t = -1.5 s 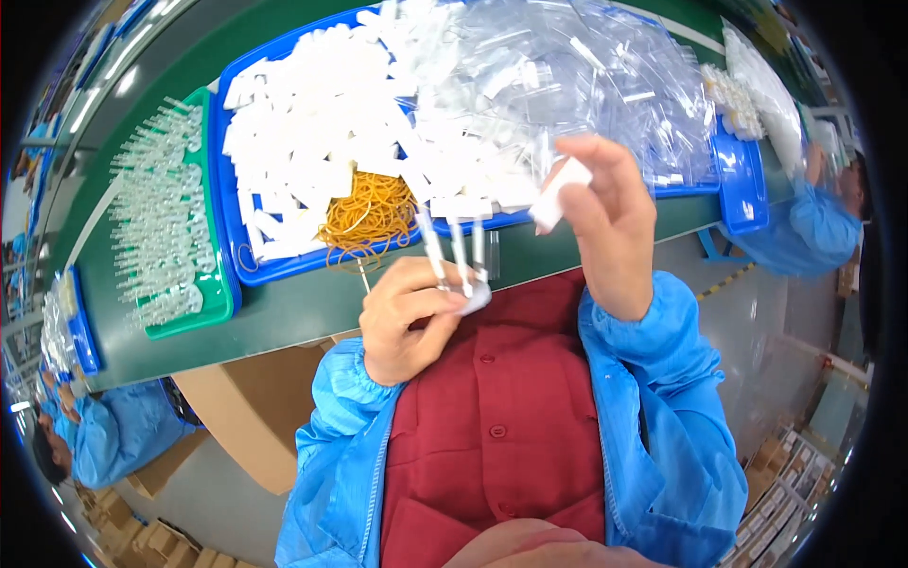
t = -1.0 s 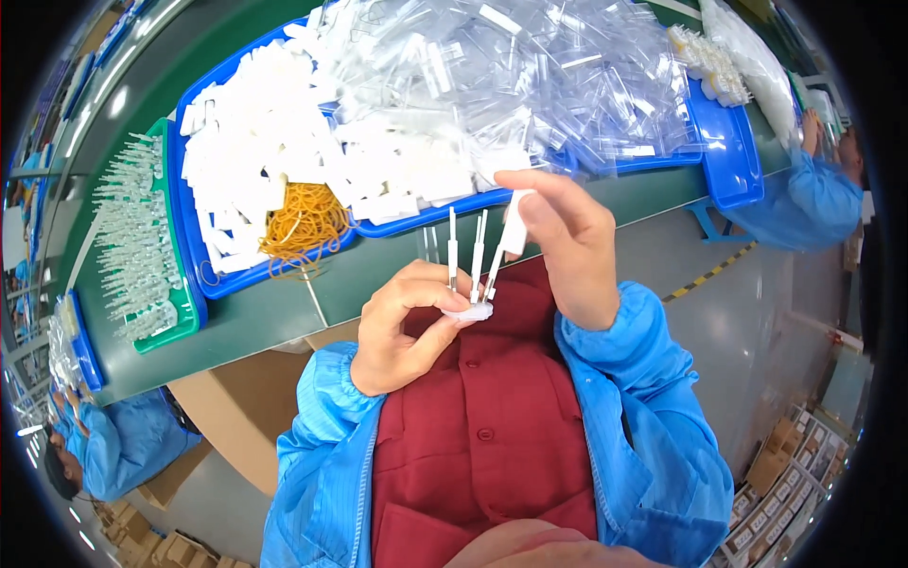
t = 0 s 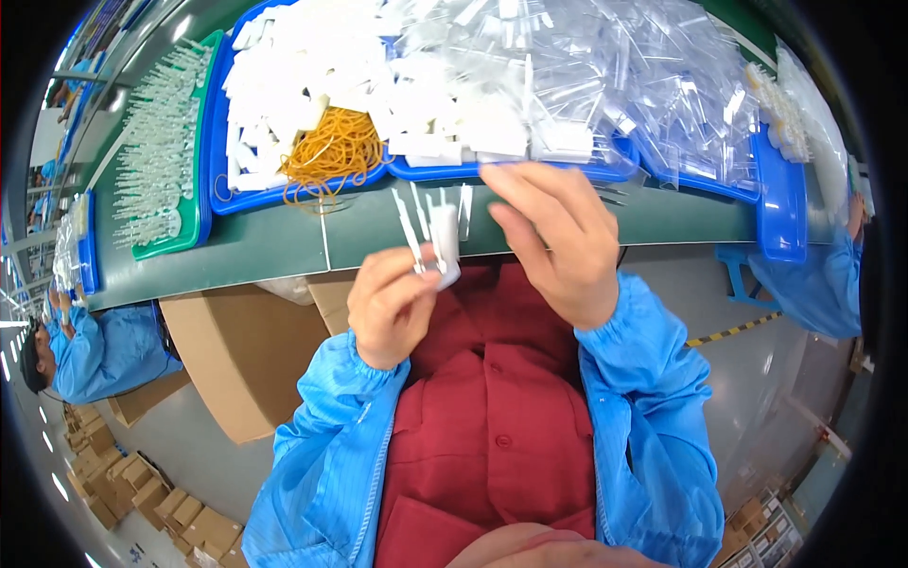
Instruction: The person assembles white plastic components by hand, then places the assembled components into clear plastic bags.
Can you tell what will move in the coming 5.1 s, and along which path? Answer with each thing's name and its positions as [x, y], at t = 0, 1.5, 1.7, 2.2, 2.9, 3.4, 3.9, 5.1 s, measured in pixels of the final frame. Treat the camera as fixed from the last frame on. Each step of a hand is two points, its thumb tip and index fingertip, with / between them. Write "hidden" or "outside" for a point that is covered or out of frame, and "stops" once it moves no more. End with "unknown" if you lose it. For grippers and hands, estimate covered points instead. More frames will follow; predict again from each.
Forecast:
white multi-pronged plastic assembly: [437, 244] [528, 276] [530, 279] [514, 270] [440, 183] [444, 185] stops
white rectangular sleeve: [445, 234] [539, 277] [541, 280] hidden hidden hidden hidden hidden
white rectangular sleeve: hidden [580, 211] [585, 213] [535, 274] [448, 184] stops
left hand: [431, 276]/[432, 273] [502, 314]/[519, 297] [506, 317]/[522, 301] [491, 303]/[502, 292] [432, 223]/[435, 218] [434, 225]/[439, 214] [431, 231]/[435, 218] [435, 228]/[442, 211]
right hand: [507, 208]/[492, 170] [609, 190]/[566, 162] [614, 195]/[576, 166] [544, 270]/[527, 225] [509, 128]/[466, 82] [531, 113]/[475, 82] [538, 146]/[496, 100] [508, 161]/[491, 135]

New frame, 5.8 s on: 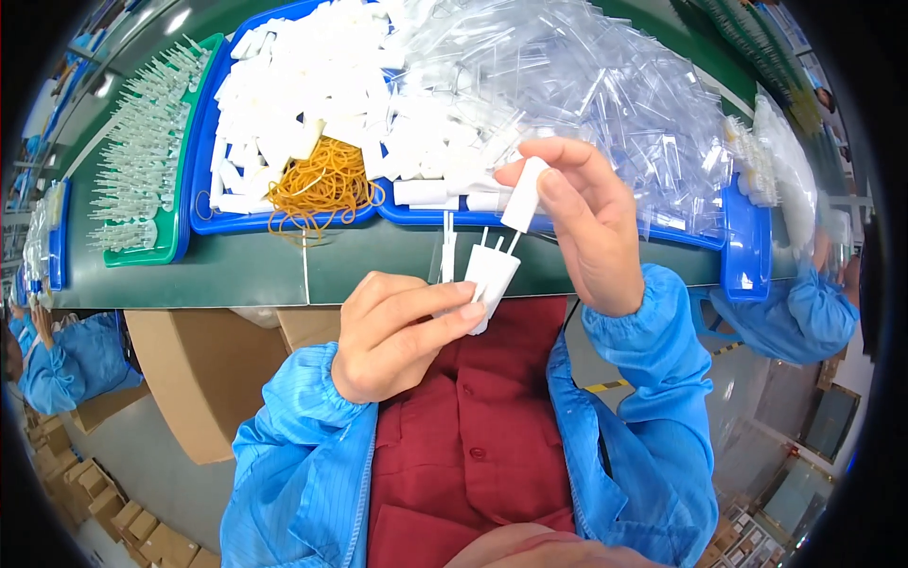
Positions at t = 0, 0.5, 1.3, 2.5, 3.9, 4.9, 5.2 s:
white multi-pronged plastic assembly: [480, 281] [495, 293] [487, 290] [487, 293] [436, 273] [408, 279] [450, 272]
white rectangular sleeve: [525, 195] [526, 230] [520, 225] [525, 264] hidden hidden hidden
white rectangular sleeve: hidden hidden hidden hidden hidden [449, 174] [488, 193]
left hand: [456, 322]/[477, 307] [469, 328]/[488, 309] [457, 320]/[471, 299] [454, 328]/[476, 314] [428, 313]/[421, 298] [395, 334]/[421, 311] [424, 328]/[458, 313]
right hand: [548, 174]/[525, 144] [563, 210]/[542, 185] [537, 225]/[514, 193] [529, 256]/[497, 242] [465, 259]/[456, 233] [458, 175]/[431, 131] [509, 172]/[478, 146]

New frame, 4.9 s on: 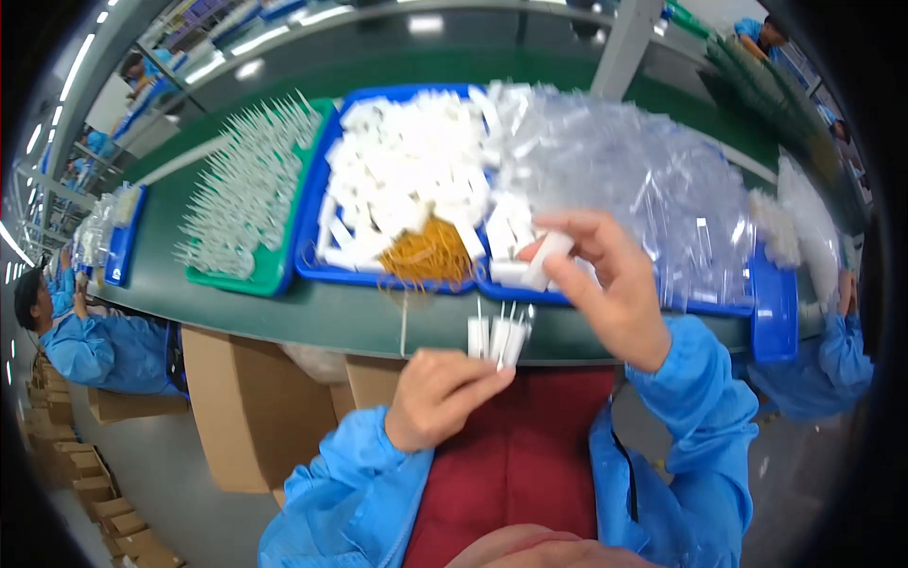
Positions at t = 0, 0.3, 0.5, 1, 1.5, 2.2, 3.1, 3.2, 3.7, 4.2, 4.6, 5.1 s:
white multi-pronged plastic assembly: [497, 342] [535, 337] [537, 344] [536, 349] [499, 337] [472, 339] [479, 338] [487, 342] [539, 362] [552, 361] [543, 351] [540, 341]
white rectangular sleeve: [548, 260] [571, 276] [577, 290] [548, 359] hidden hidden hidden hidden hidden hidden hidden hidden
white rectangular sleeve: hidden hidden hidden hidden hidden hidden [510, 285] [534, 280] [570, 299] [587, 305] [573, 316] [549, 348]
left hand: [478, 388]/[507, 368] [507, 383]/[541, 369] [511, 387]/[544, 371] [518, 371]/[531, 373] [479, 366]/[496, 368] [461, 384]/[478, 366] [468, 368]/[477, 350] [469, 384]/[486, 362] [513, 411]/[542, 394] [521, 410]/[553, 390] [515, 398]/[548, 381] [510, 378]/[524, 365]
right hand: [554, 261]/[537, 226] [588, 260]/[564, 238] [590, 279]/[573, 254] [550, 356]/[556, 342] [582, 410]/[578, 389] [572, 288]/[567, 267] [531, 288]/[512, 274] [541, 302]/[523, 273] [583, 299]/[568, 263] [599, 306]/[588, 268] [582, 313]/[571, 288] [549, 352]/[553, 331]

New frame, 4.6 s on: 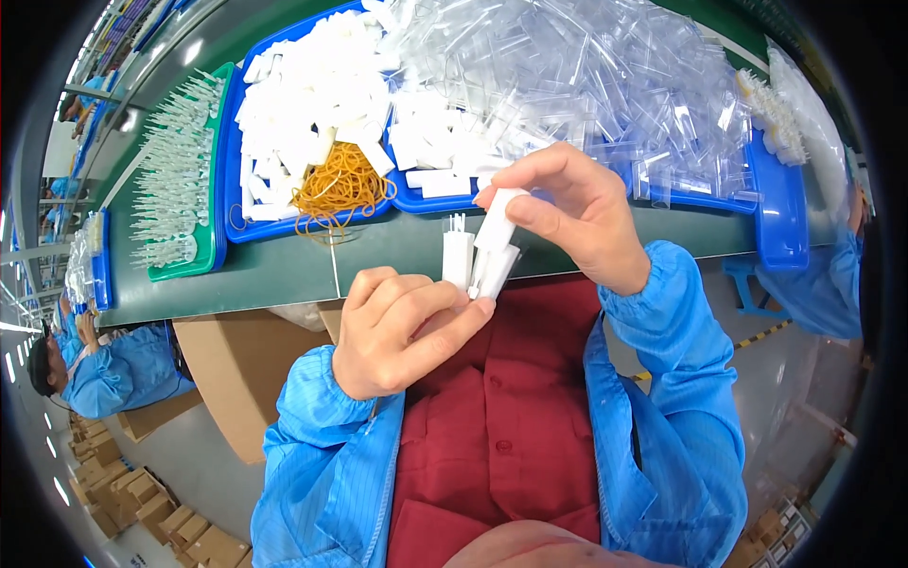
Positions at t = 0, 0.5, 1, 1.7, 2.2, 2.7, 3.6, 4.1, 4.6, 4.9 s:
white multi-pronged plastic assembly: [478, 267] [464, 257] [454, 252] [453, 236] [470, 238] [472, 252] [478, 267] [475, 246] [511, 233] [522, 221]
white rectangular sleeve: [501, 220] [469, 265] hidden hidden hidden hidden hidden hidden hidden hidden
small clear plastic bag: hidden hidden hidden hidden hidden hidden [553, 229] [566, 204] [535, 248] [533, 237]
left hand: [457, 327]/[486, 304] [447, 303]/[449, 289] [454, 296]/[414, 264] [485, 280]/[476, 189] [511, 265]/[500, 200] [514, 272]/[497, 219] [504, 301]/[480, 193] [479, 252]/[466, 172] [515, 240]/[470, 142] [526, 263]/[528, 210]
right hand: [510, 215]/[494, 186] [472, 270]/[468, 244] [459, 239]/[444, 197] [485, 267]/[479, 189] [500, 260]/[482, 219] [496, 295]/[477, 224] [529, 239]/[537, 201] [554, 216]/[554, 169] [532, 269]/[534, 238] [541, 248]/[544, 225]

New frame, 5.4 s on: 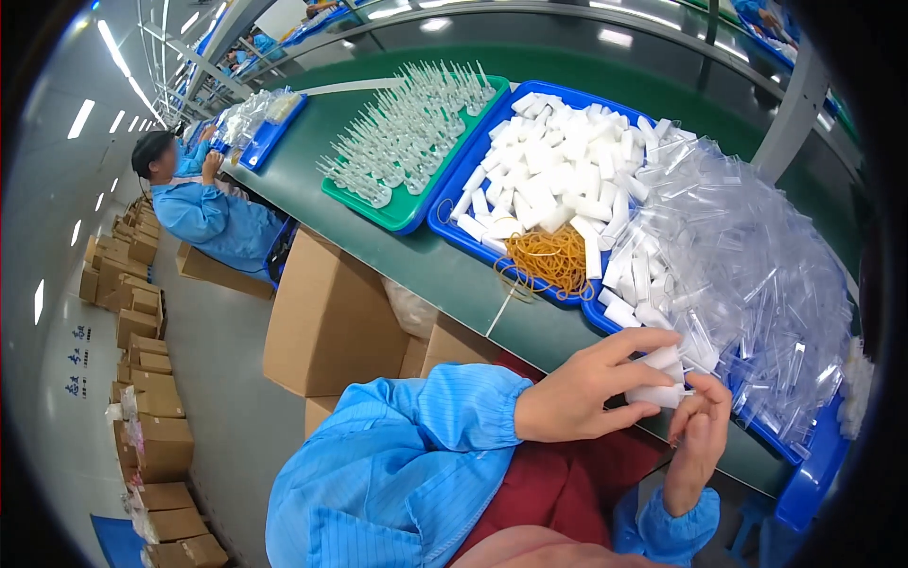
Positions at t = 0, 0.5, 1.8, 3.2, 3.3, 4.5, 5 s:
white multi-pronged plastic assembly: [658, 376] [655, 379] [663, 387] [676, 400] [675, 401] [570, 323] [605, 349]
small clear plastic bag: hidden [731, 405] [693, 409] [673, 417] [673, 416] hidden hidden
left hand: [647, 409]/[669, 381] [636, 404]/[664, 380] [656, 402]/[670, 383] [645, 426]/[669, 400] [644, 426]/[669, 395] [561, 344]/[566, 317] [591, 367]/[600, 343]
right hand: [690, 410]/[691, 385] [729, 393]/[750, 380] [673, 393]/[715, 402] [676, 418]/[708, 408] [678, 419]/[709, 405] [600, 373]/[600, 359] [675, 365]/[701, 319]

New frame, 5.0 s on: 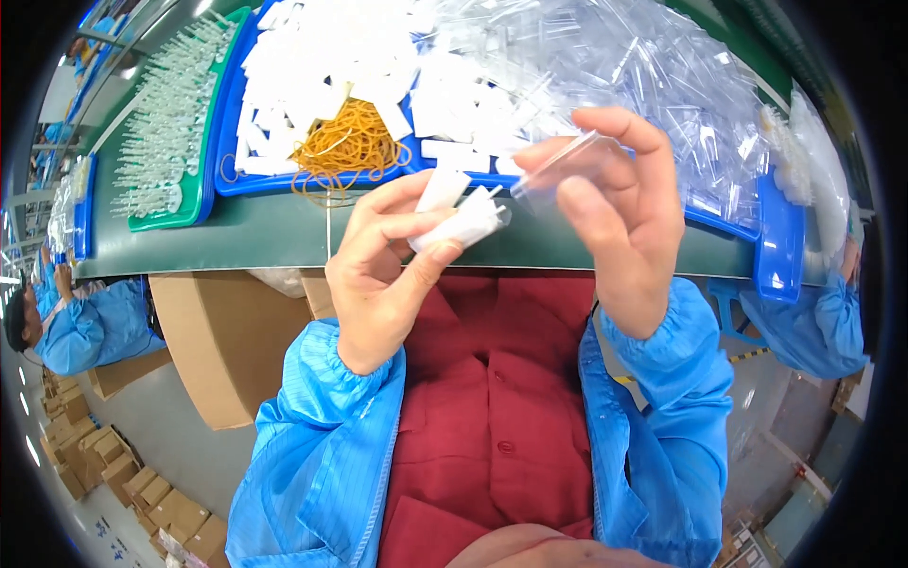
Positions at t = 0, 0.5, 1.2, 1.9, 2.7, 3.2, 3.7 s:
white multi-pronged plastic assembly: [457, 217] [490, 218] [509, 238] [513, 236] [511, 249] [532, 222] [540, 213]
small clear plastic bag: [565, 170] [558, 209] [568, 234] [548, 240] [511, 264] hidden hidden
small clear plastic bag: hidden hidden hidden hidden hidden [592, 140] [628, 188]
left hand: [453, 245]/[446, 213] [490, 248]/[489, 215] [505, 260]/[509, 232] [501, 264]/[510, 219] [492, 293]/[503, 241] [520, 255]/[524, 216] [528, 243]/[533, 202]
right hand: [555, 196]/[562, 124] [553, 228]/[586, 172] [547, 250]/[587, 201] [563, 234]/[574, 210] [548, 268]/[561, 235] [611, 167]/[613, 136] [656, 182]/[625, 173]

